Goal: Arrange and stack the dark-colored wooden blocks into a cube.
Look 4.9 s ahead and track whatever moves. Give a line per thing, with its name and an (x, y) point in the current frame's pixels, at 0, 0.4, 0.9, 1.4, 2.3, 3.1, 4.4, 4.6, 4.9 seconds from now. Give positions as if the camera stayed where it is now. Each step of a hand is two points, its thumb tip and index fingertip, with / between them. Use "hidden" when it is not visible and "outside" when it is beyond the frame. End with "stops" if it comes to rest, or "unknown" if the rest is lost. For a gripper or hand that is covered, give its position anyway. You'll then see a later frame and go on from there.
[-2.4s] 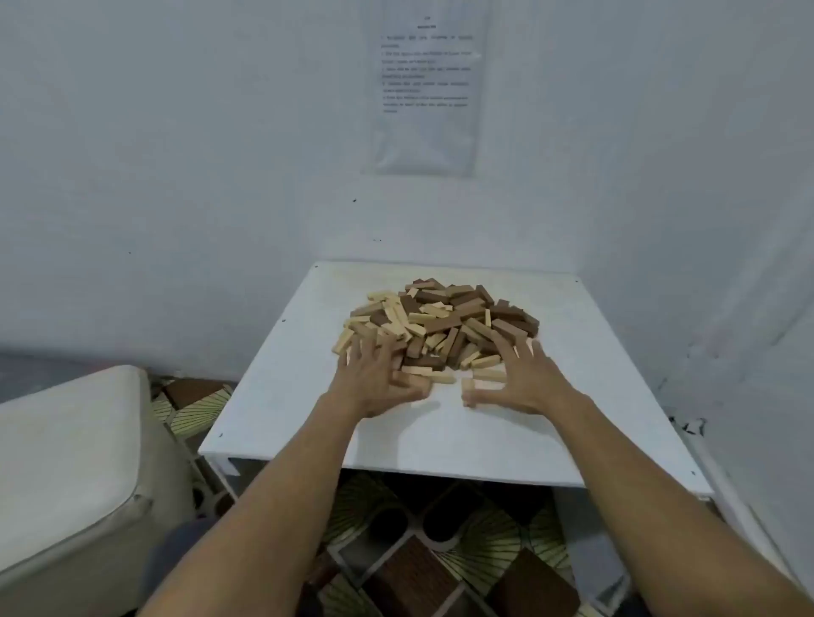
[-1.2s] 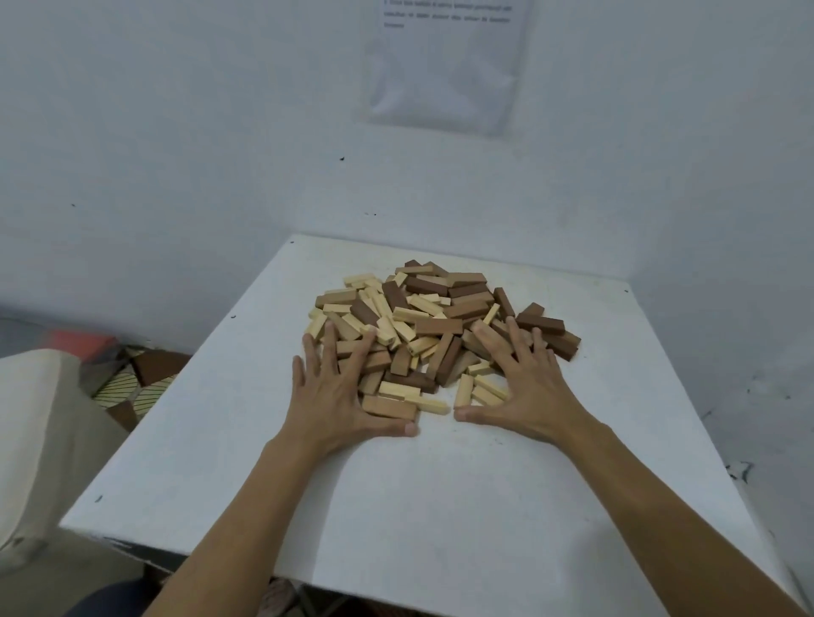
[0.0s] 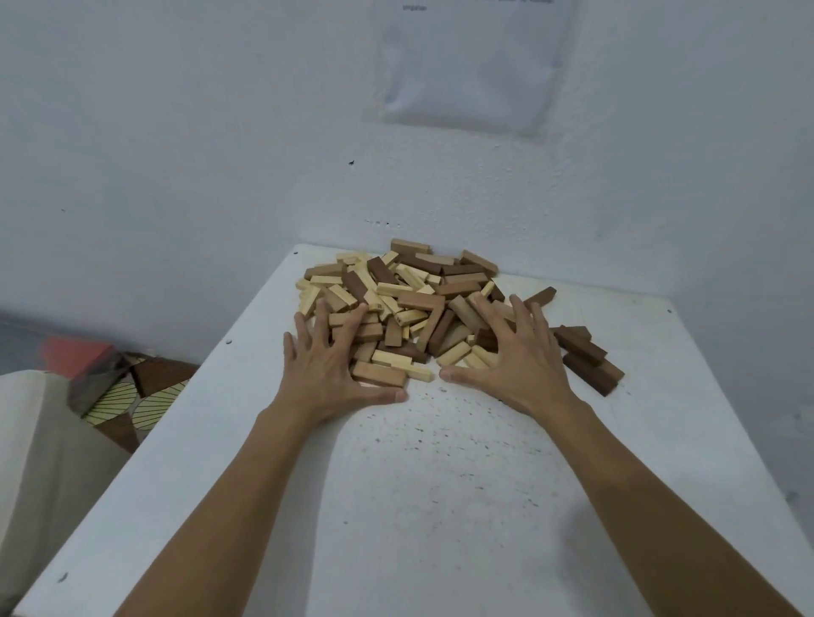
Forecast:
medium brown wooden block: hidden hidden hidden hidden hidden (475, 463) (502, 526) stops
dark brown wooden block: hidden hidden hidden hidden hidden (513, 467) (528, 534) stops
dark reddish-brown wooden block: hidden (500, 344) (501, 322) (515, 329) (518, 339) (537, 478) (556, 542) stops
left hand: (404, 395)/(362, 300) (416, 396)/(368, 302) (417, 389)/(377, 295) (418, 389)/(378, 295) (451, 332)/(449, 307) (497, 496)/(493, 434) (523, 585)/(531, 484) (532, 596)/(534, 482) (538, 601)/(534, 479)
right hand: (443, 372)/(479, 291) (505, 378)/(548, 317) (487, 341)/(504, 290) (492, 340)/(509, 287) (511, 346)/(516, 313) (546, 476)/(530, 432) (540, 586)/(530, 502) stops

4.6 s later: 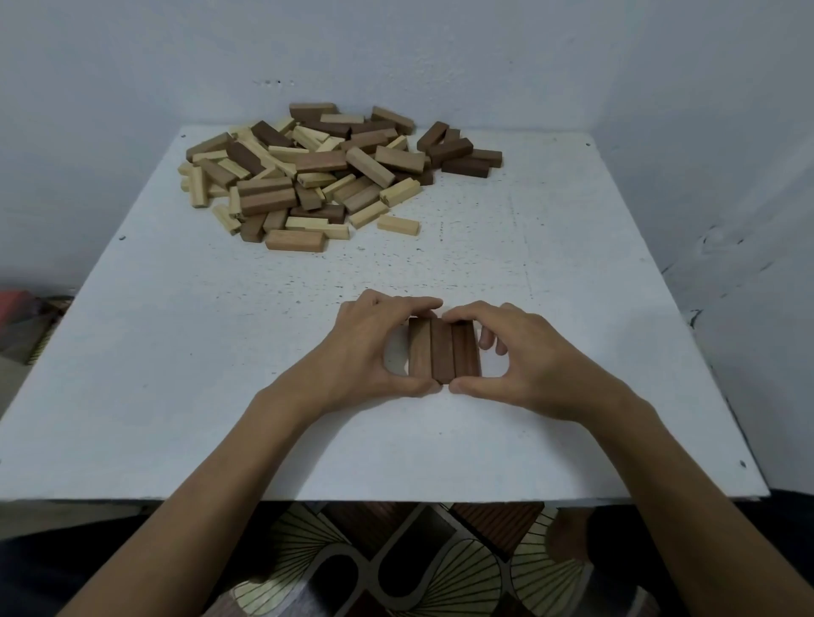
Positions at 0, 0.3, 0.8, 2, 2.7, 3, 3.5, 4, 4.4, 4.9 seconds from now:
pale tan wooden block: (370, 167) (370, 167) (370, 167) (381, 174) (388, 173) (406, 232) (423, 287) (429, 287) (442, 287) (445, 285)
tan wooden block: (399, 159) (399, 159) (399, 159) (407, 157) (406, 152) (424, 214) (441, 272) stops
dark brown wooden block: (449, 149) (449, 149) (449, 149) (444, 149) (455, 160) (471, 196) (461, 259) (450, 257) stops
left hand: (439, 387)/(442, 303) (444, 389)/(443, 301) (442, 390)/(443, 296) (369, 176)/(394, 144) (392, 181)/(392, 140) (414, 241)/(422, 203) (431, 297)/(438, 243) (419, 290)/(431, 237) (424, 296)/(431, 238) (419, 295)/(426, 243)
right hand: (448, 385)/(439, 321) (447, 383)/(438, 319) (447, 384)/(435, 312) (472, 158)/(451, 131) (464, 168)/(463, 152) (480, 204)/(476, 188) (481, 265)/(463, 243) (446, 298)/(450, 254) (460, 292)/(448, 254) (461, 294)/(457, 243)

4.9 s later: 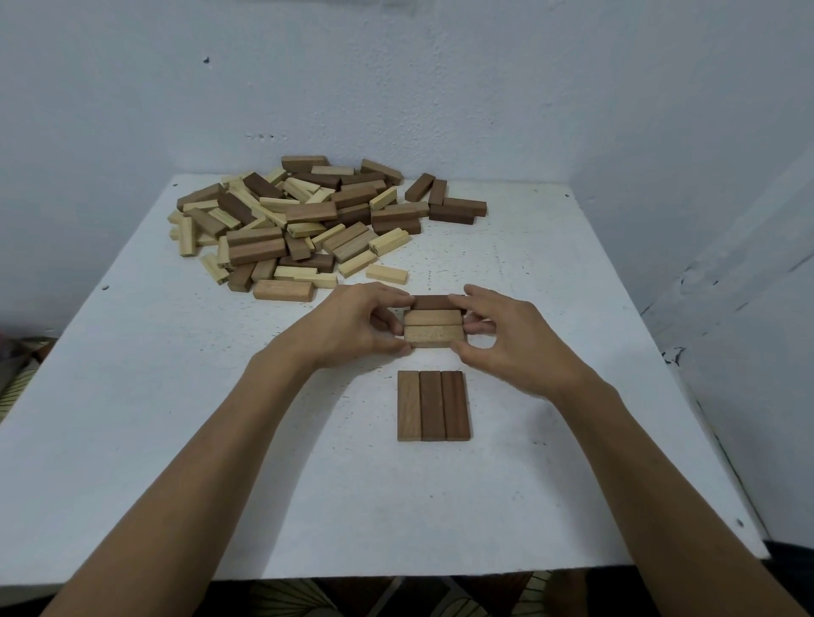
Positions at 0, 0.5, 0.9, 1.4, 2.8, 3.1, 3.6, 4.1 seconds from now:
pale tan wooden block: (434, 336) (434, 336) (437, 332) (438, 332) (435, 422) stops
tan wooden block: (434, 318) (434, 318) (437, 314) (439, 314) (435, 397) stops
dark brown wooden block: (435, 303) (438, 303) (437, 299) (437, 299) (433, 377) stops
left hand: (408, 347)/(415, 293) (410, 343)/(400, 287) (412, 337)/(409, 285) (420, 348)/(410, 268) (414, 442)/(415, 334) (425, 451)/(422, 327) (425, 447)/(423, 329) (432, 454)/(399, 322)
right hand: (449, 346)/(445, 294) (457, 341)/(475, 285) (462, 336)/(471, 286) (451, 343)/(461, 269) (459, 440)/(451, 364) (450, 447)/(443, 354) (444, 439)/(435, 364) (442, 447)/(471, 332)

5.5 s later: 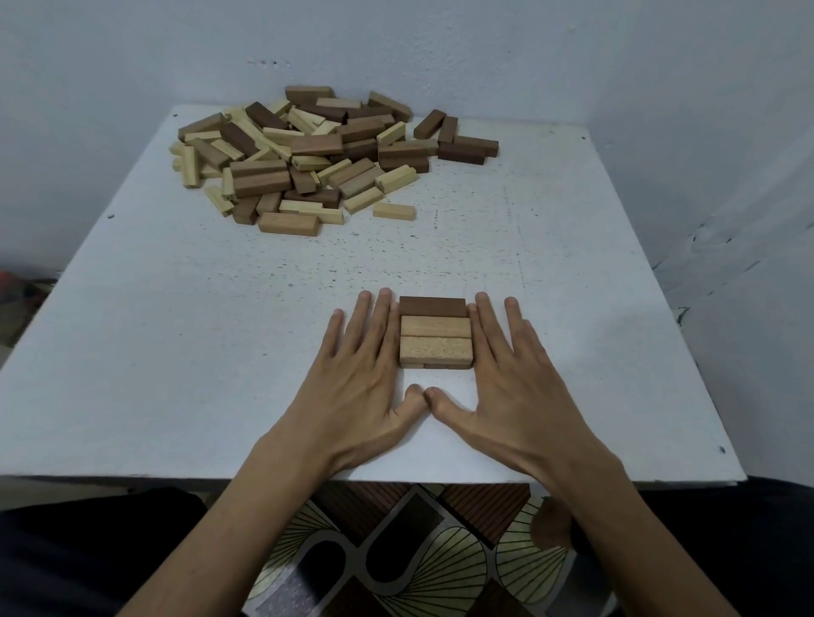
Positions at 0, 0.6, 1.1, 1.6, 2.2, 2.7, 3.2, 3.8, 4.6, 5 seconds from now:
left hand: (430, 378)/(395, 292) (427, 384)/(417, 268) (427, 374)/(420, 272) (429, 372)/(423, 270) (424, 379)/(394, 272) (403, 374)/(391, 288) (406, 375)/(390, 288) (406, 375)/(393, 291) (375, 266)/(388, 234) (397, 152)/(405, 144)
right hand: (429, 386)/(474, 293) (448, 385)/(449, 280) (451, 375)/(446, 290) (449, 374)/(446, 294) (441, 404)/(479, 285) (425, 398)/(477, 289) (424, 398)/(475, 292) (421, 394)/(473, 293) (495, 267)/(496, 216) (481, 155)/(479, 139)

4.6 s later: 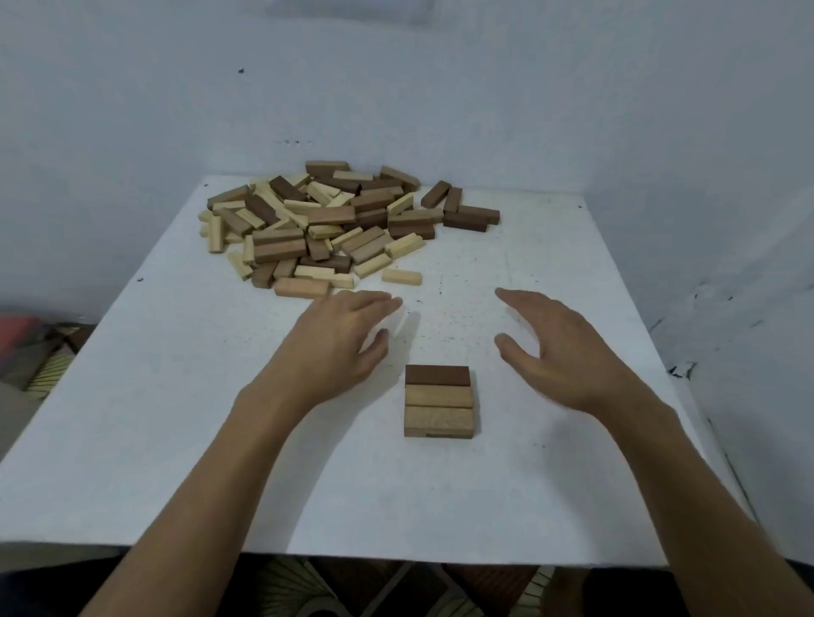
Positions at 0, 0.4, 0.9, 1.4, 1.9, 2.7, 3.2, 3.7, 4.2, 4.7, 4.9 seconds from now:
brown wooden block: (373, 201) (373, 201) (374, 229) (377, 265) (288, 399) (289, 412) (257, 437) (273, 432) (274, 437) (294, 418) (361, 395)
reddish-brown wooden block: (480, 214) (475, 205) (476, 219) (431, 266) (275, 440) (283, 439) (274, 447) (286, 444) (286, 447) (310, 426) (379, 403)
dark brown wooden block: (464, 223) (465, 217) (467, 228) (431, 286) (287, 460) (292, 461) (303, 451) (310, 451) (310, 447) (336, 421) (404, 401)
left hand: (382, 332)/(395, 301) (405, 222)/(413, 213) (397, 209)/(409, 206) (356, 262)/(367, 259) (258, 402)/(267, 403) (269, 484)/(279, 408) (274, 519)/(269, 396) (278, 470)/(293, 387) (284, 482)/(290, 388) (309, 458)/(311, 361) (378, 436)/(379, 334)
right hand: (496, 335)/(497, 285) (483, 225)/(481, 210) (475, 236)/(472, 221) (432, 298)/(428, 267) (294, 463)/(285, 427) (295, 469)/(289, 420) (331, 443)/(314, 415) (299, 470)/(283, 415) (296, 476)/(285, 429) (317, 458)/(309, 388) (386, 441)/(383, 358)

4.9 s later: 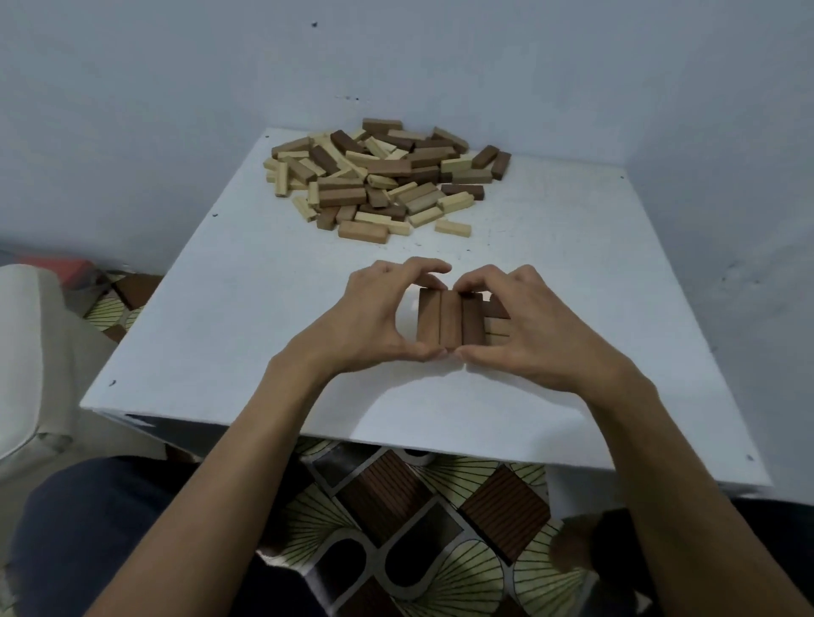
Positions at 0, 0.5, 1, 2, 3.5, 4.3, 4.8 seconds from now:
brown wooden block: (429, 317) (483, 315) (475, 315) stops
reddish-brown wooden block: (450, 319) (504, 318) (496, 318) stops
dark brown wooden block: (472, 319) (526, 319) (518, 318) stops
left hand: (444, 351)/(449, 263) (496, 345)/(505, 267) (490, 348)/(497, 271) (460, 266)/(454, 265) (488, 364)/(483, 294) (493, 361)/(490, 298) (496, 359)/(492, 300)
right hand: (452, 354)/(451, 284) (506, 348)/(509, 283) (500, 347)/(501, 285) (554, 289)/(525, 277) (505, 365)/(503, 292) stops

